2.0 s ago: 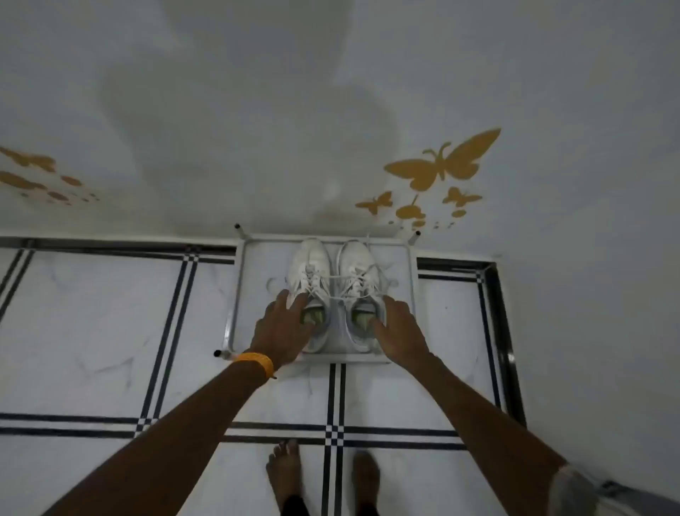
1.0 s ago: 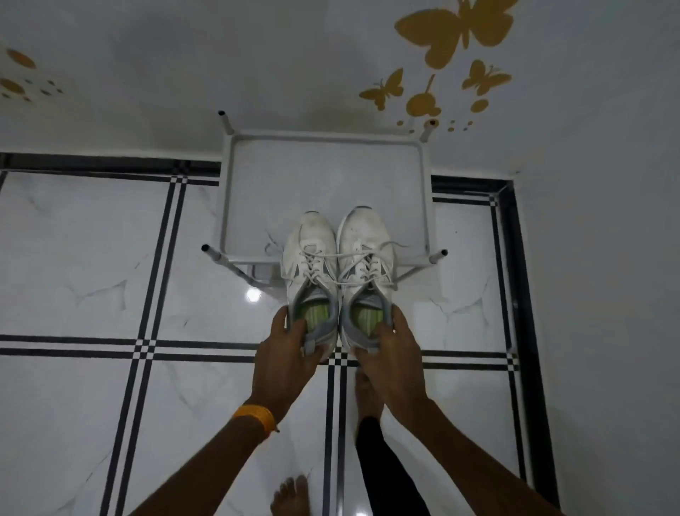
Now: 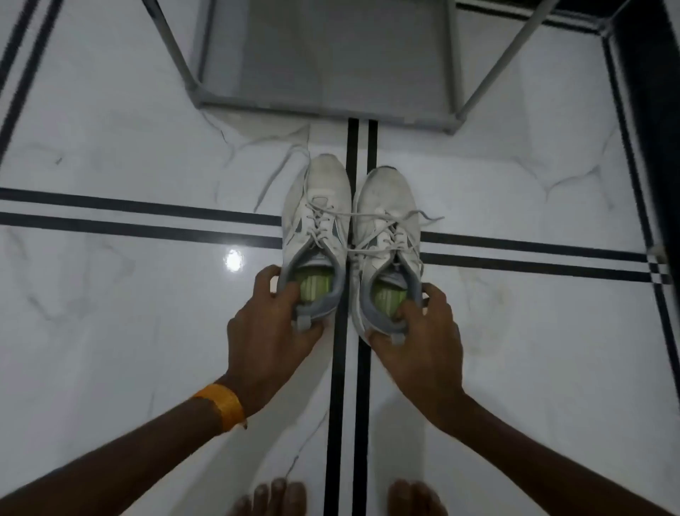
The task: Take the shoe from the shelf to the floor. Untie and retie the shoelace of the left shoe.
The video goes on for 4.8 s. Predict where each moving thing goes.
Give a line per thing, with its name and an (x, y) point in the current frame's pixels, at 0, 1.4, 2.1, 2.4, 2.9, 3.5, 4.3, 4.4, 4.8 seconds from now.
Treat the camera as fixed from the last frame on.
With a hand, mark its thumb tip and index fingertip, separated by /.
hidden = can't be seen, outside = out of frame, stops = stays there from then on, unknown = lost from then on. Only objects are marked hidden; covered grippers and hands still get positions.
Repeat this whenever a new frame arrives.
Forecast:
white sneaker: (317, 236) (312, 267) (328, 291) (328, 296) (327, 290) (330, 298) (329, 287) (328, 284) (324, 259)
white sneaker: (387, 247) (397, 302) stops
left hand: (330, 323)/(303, 291) (314, 255)/(288, 264) (271, 194)/(235, 220) (378, 257)/(354, 253) (383, 163)/(375, 198) (356, 170)/(362, 165) (352, 147)/(361, 183) (337, 145)/(327, 168) (209, 227)/(196, 235)
right hand: (367, 332)/(395, 309) (328, 260)/(347, 266) (384, 207)/(409, 239) (361, 172)/(385, 197) (359, 195)/(370, 191) outside (368, 186)/(366, 188) (390, 180)/(393, 184) (470, 234)/(471, 227)

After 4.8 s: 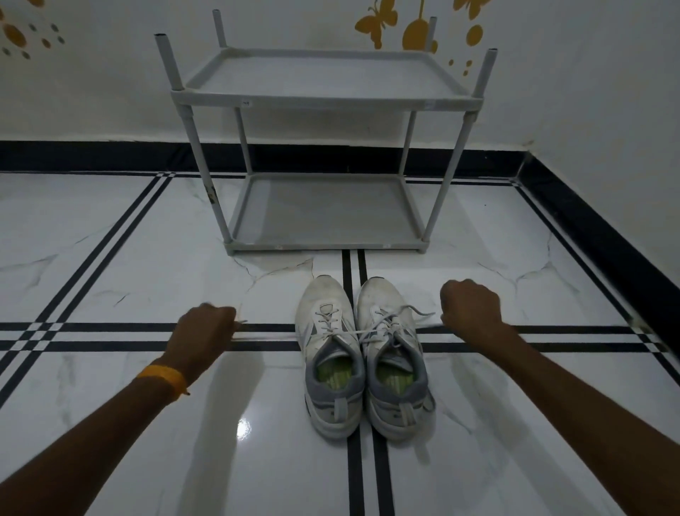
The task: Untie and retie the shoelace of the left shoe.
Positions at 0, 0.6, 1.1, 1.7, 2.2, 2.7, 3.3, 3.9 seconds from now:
left hand: (233, 331)/(222, 337) (324, 336)/(319, 333) (305, 349)/(317, 337) (300, 314)/(301, 336) (320, 305)/(329, 299) (341, 320)/(333, 304) (337, 316)/(330, 311) (333, 334)/(339, 317)
right hand: (451, 313)/(450, 308) (363, 334)/(353, 338) (365, 342)/(360, 348) (342, 314)/(343, 330) (343, 309)/(335, 301) (335, 320)/(342, 311) (336, 317)/(326, 309) (341, 320)/(353, 340)

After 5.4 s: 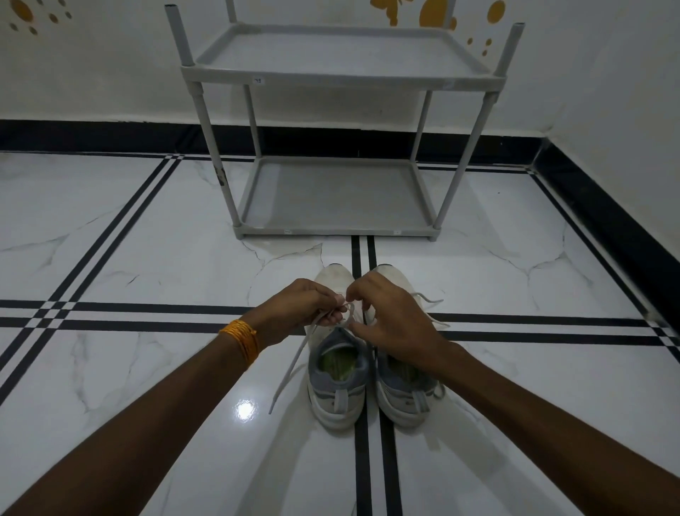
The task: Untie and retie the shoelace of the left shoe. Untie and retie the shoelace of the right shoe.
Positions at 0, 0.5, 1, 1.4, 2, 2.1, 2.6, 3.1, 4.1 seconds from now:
white sneaker: (337, 340) (338, 342) (338, 338) (338, 338) (338, 337) (337, 337) (338, 340) (338, 339) (323, 345)
left hand: (340, 299)/(346, 312) (337, 296)/(343, 300) (306, 324)/(307, 322) (299, 306)/(298, 312) (289, 323)/(284, 325) (289, 319)/(284, 324) (334, 327)/(337, 302) (330, 338)/(325, 307) (356, 305)/(363, 291)
right hand: (346, 321)/(348, 301) (354, 304)/(358, 303) (390, 317)/(397, 320) (379, 289)/(380, 292) (384, 305)/(388, 304) (383, 307)/(387, 306) (340, 334)/(344, 309) (361, 340)/(359, 328) (415, 296)/(413, 295)

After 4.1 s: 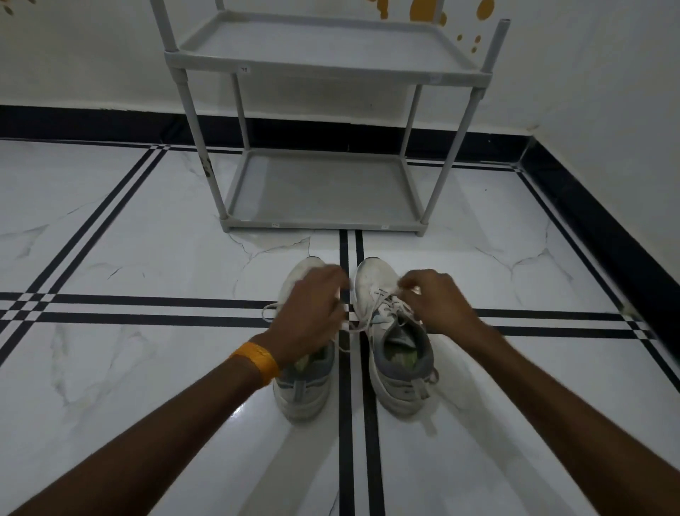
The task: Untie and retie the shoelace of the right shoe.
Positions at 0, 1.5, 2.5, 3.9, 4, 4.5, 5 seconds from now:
white sneaker: (392, 330) (389, 334) (395, 340) (394, 339) (394, 340) (383, 337) (381, 338)
left hand: (341, 297)/(349, 284) (377, 328)/(359, 327) (403, 275)/(381, 276) (386, 261)/(385, 289) (387, 255)/(392, 282) (308, 285)/(294, 284) (374, 319)/(369, 315)
right hand: (399, 289)/(398, 289) (388, 326)/(416, 336) (399, 246)/(395, 247) (401, 254)/(407, 255) (407, 232)/(404, 240) (471, 290)/(479, 300) (388, 324)/(390, 324)

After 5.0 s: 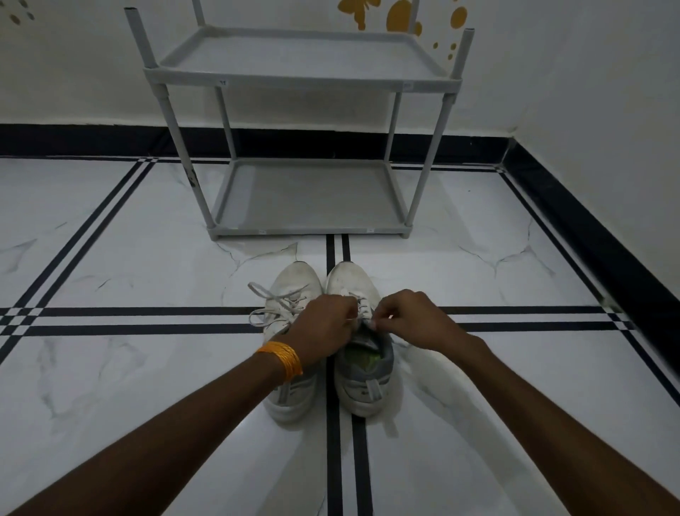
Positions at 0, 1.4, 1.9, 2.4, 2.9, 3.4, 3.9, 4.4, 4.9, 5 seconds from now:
left hand: (358, 319)/(354, 316) (350, 287)/(358, 300) (357, 297)/(364, 293) (374, 307)/(351, 291) (371, 301)/(361, 304) (363, 300)/(354, 303) (361, 303)/(356, 297) (360, 299)/(367, 311) stops
right hand: (373, 323)/(375, 323) (380, 281)/(363, 282) (368, 299)/(379, 295) (373, 309)/(369, 305) (368, 305)/(374, 296) (359, 310)/(355, 298) (362, 322)/(364, 301) (370, 294)/(368, 292) (364, 301)/(367, 300) (364, 301)/(366, 299)

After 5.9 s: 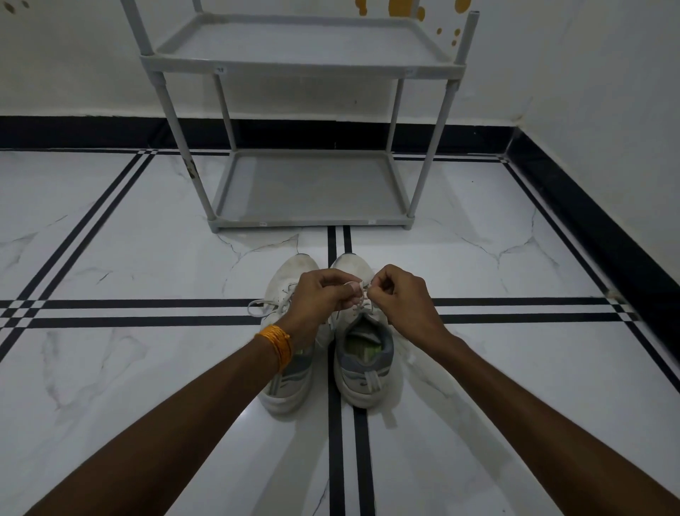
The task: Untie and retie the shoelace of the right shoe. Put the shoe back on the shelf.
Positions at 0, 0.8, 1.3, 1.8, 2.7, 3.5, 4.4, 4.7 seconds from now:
white sneaker: (287, 327) (287, 327) (287, 327) (287, 327) (287, 327) (287, 327) (287, 327) (267, 298)
white sneaker: (361, 326) (360, 322) (361, 322) (361, 322) (363, 327) (363, 327) (360, 327) (343, 316)
left hand: (356, 285)/(358, 283) (316, 308)/(317, 304) (344, 308)/(335, 309) (313, 302)/(317, 300) (358, 314)/(367, 294) (348, 322)/(348, 312) (264, 308)/(248, 271) (274, 327)/(268, 305)
right hand: (371, 287)/(373, 290) (409, 326)/(417, 330) (385, 311)/(393, 327) (404, 325)/(402, 325) (373, 323)/(372, 309) (379, 326)/(379, 316) (367, 324)/(391, 297) (362, 328)/(363, 311)

